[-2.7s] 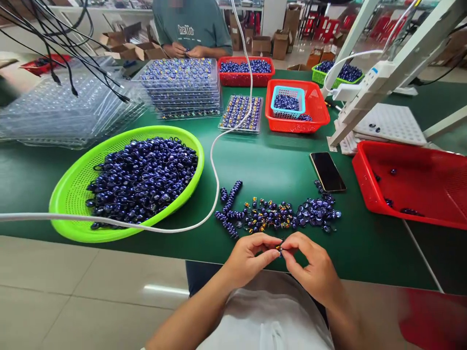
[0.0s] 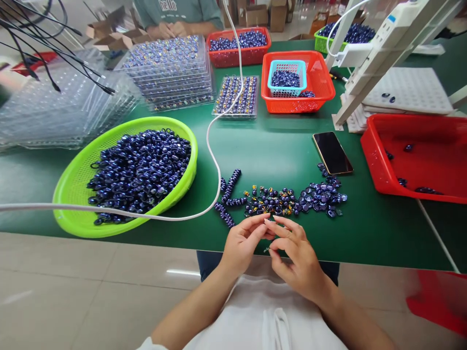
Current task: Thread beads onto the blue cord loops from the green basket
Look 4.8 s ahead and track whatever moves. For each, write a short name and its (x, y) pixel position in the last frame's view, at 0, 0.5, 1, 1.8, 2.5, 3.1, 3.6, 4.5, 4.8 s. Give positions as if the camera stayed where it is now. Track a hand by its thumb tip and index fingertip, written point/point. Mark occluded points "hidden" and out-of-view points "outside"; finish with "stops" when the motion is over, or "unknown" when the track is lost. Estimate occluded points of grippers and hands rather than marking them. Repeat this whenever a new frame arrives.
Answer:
blue and gold bead: (267, 250) (274, 233) (273, 239) (273, 239) (268, 242) (276, 245) (282, 239) (273, 243) (275, 243)
blue ring bead: (268, 220) (271, 236) (271, 240) hidden hidden hidden hidden hidden hidden
left hand: (268, 226)/(270, 216) (272, 241)/(273, 232) (270, 243)/(278, 234) (271, 244)/(280, 233) (268, 236)/(268, 233) (279, 240)/(280, 236) (282, 244)/(283, 236) (273, 238)/(274, 234) (276, 233)/(276, 229)
right hand: (277, 250)/(271, 253) (282, 234)/(283, 241) (277, 236)/(280, 243) (275, 235)/(282, 243) (286, 243)/(283, 237) (284, 245)/(281, 247) (288, 241)/(288, 247) (283, 244)/(283, 244) (275, 252)/(278, 244)

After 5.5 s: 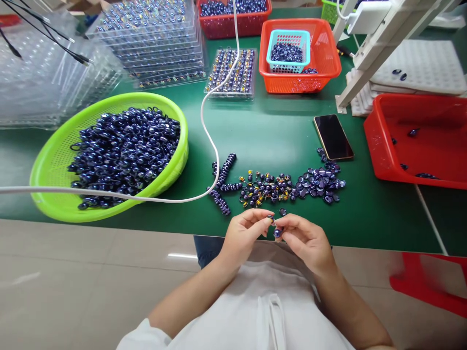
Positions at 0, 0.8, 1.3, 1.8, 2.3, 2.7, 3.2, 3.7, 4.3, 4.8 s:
blue loop with bead: (277, 232) (277, 232) (275, 234) (277, 234) (284, 237) (278, 228) (283, 232) (262, 218) (269, 223) (272, 224)
blue cap bead: hidden hidden hidden hidden hidden (333, 200) (294, 218) (273, 225) (271, 218) (273, 218)
left hand: (272, 220)/(273, 217) (274, 227)/(278, 221) (270, 230)/(279, 224) (273, 231)/(279, 227) (279, 235)/(286, 232) (273, 226)/(277, 222) (283, 229)/(286, 224) (265, 217)/(265, 213) (268, 220)/(269, 213) (267, 224)/(275, 215)
right hand: (283, 232)/(276, 226) (285, 232)/(280, 230) (283, 233)/(277, 231) (282, 230)/(279, 230) (291, 232)/(287, 233) (339, 202)/(338, 196) (297, 222)/(296, 215) (277, 227)/(275, 224) stops

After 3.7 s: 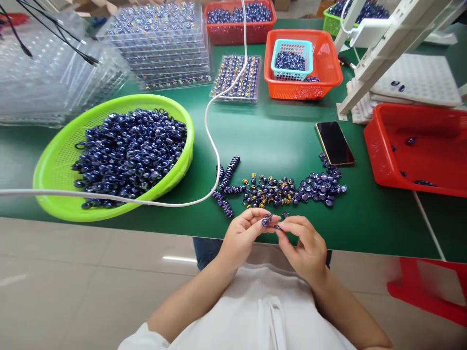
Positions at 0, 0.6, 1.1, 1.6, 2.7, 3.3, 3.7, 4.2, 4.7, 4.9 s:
blue loop with bead: (266, 221) (273, 225) (276, 227) (281, 234) (277, 235) (281, 234) (279, 238) (428, 177) hidden hidden
left hand: (270, 220)/(269, 216) (272, 223)/(274, 216) (272, 227)/(280, 218) (274, 233)/(281, 228) (278, 228)/(274, 231) (289, 248)/(290, 224) (286, 248)/(288, 231) (275, 237)/(273, 215) (258, 225)/(257, 215) (262, 225)/(261, 216)
right hand: (281, 230)/(280, 227) (280, 226)/(279, 223) (281, 228)/(280, 225) (279, 230)/(276, 222) (282, 229)/(280, 219) (281, 240)/(274, 237) (279, 244)/(272, 239) (426, 168)/(447, 157) (445, 170)/(446, 161) (455, 164)/(451, 157)

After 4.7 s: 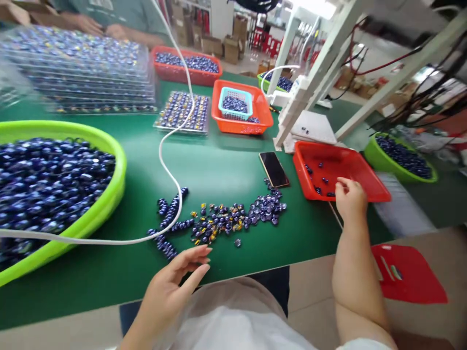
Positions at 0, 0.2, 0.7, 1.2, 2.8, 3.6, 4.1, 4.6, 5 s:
blue and gold bead: hidden hidden hidden hidden hidden (227, 242) (222, 261) (223, 268) (218, 271)
right hand: (339, 184)/(339, 178) (344, 180)/(341, 175) (320, 175)/(322, 173) (319, 164)/(321, 161) (236, 266)/(223, 264) (235, 245)/(231, 245) (229, 272)/(225, 259) (229, 267)/(221, 264) (228, 272)/(221, 274)

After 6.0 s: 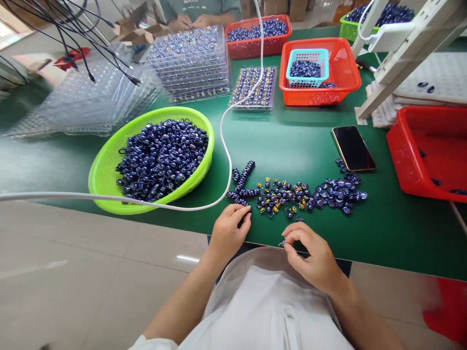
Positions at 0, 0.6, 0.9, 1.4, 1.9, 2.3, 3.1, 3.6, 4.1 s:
blue and gold bead: (282, 243) (286, 242) (284, 242) (288, 236) (287, 238) (286, 237) (277, 235) (283, 238) (289, 232)
blue ring bead: (246, 210) (283, 224) (280, 226) (286, 236) (284, 236) hidden hidden hidden hidden
left hand: (248, 215)/(253, 209) (284, 232)/(281, 215) (283, 231)/(281, 223) (286, 240)/(289, 234) (286, 241)/(291, 233) (283, 241)/(292, 231) (279, 231)/(279, 229) (287, 233)/(287, 230) (288, 239)/(292, 229)
right hand: (291, 244)/(291, 248) (293, 243)/(290, 245) (291, 244)/(289, 246) (293, 234)/(296, 242) (291, 237)/(294, 243) (287, 234)/(293, 240) (295, 237)/(295, 242) (290, 241)/(283, 237) (294, 234)/(296, 238)

